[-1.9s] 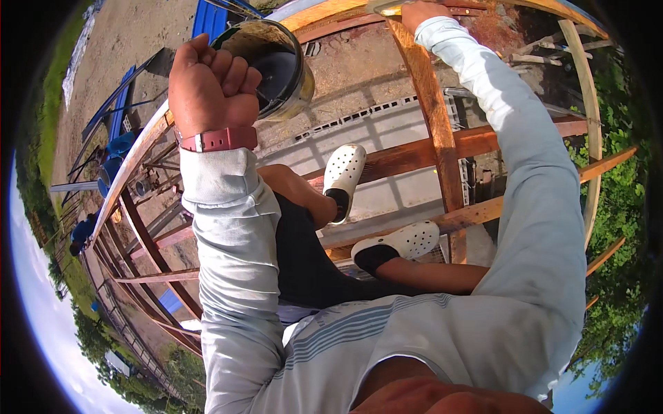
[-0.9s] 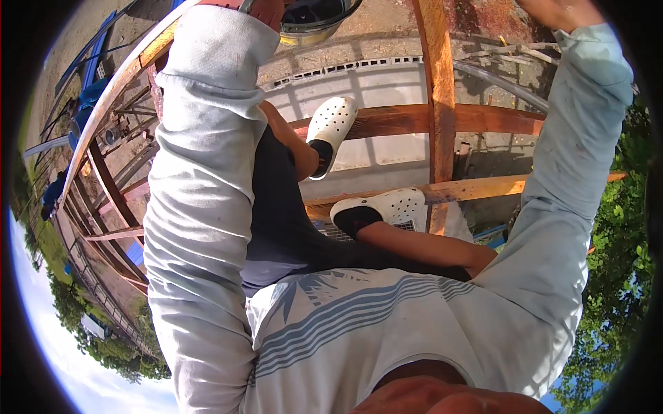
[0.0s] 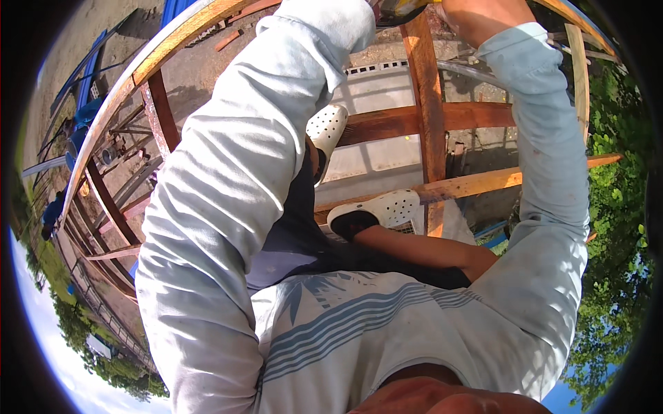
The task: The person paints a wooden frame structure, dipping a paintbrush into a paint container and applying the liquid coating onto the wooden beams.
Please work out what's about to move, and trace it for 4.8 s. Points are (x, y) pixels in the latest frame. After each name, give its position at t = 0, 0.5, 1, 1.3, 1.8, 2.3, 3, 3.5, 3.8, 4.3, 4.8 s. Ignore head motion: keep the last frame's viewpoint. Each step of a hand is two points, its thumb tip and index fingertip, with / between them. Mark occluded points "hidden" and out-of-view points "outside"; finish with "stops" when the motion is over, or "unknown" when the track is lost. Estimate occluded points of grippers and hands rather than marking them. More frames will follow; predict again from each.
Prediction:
black paint bucket: hidden hidden (399, 30) (396, 30) (426, 38) (428, 29) (255, 50) (227, 92) (266, 72) (258, 64) (260, 72)
yellow-handled paintbrush: (427, 3) (439, 19) (454, 43) (462, 46) (481, 108) (504, 125) (482, 96) (478, 93) (464, 105) (488, 124) (467, 96)
right hand: (469, 4)/outside (502, 46)/(489, 30) (482, 76)/(483, 56) (482, 76)/(488, 54) (505, 141)/(505, 124) (513, 131)/(512, 130) (490, 79)/(491, 81) (472, 81)/(474, 78) (482, 99)/(481, 95) (507, 135)/(506, 132) (479, 91)/(474, 88)

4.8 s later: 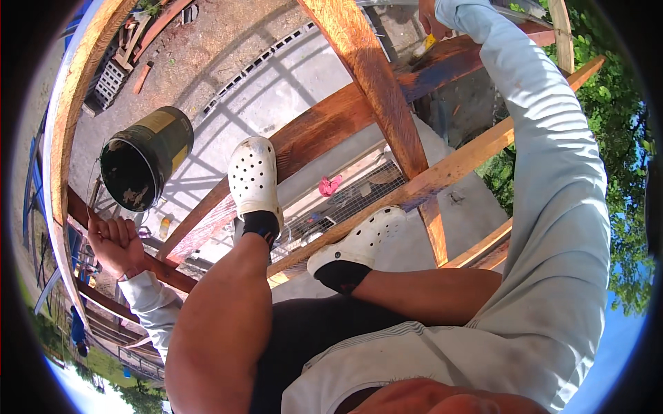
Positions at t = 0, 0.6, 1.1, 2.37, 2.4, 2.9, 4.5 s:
yellow-handled paintbrush: (425, 47) (313, 110) (323, 94) (352, 79) (346, 79) (459, 86) (424, 129)
left hand: (92, 217)/(105, 238) (91, 205)/(103, 225) (99, 208)/(112, 227) stops
right hand: (441, 34)/(431, 31) (292, 78)/(295, 70) (323, 74)/(322, 63) (400, 49)/(390, 45) (397, 51)/(387, 48) (499, 97)/(481, 90) (449, 154)/(437, 160)

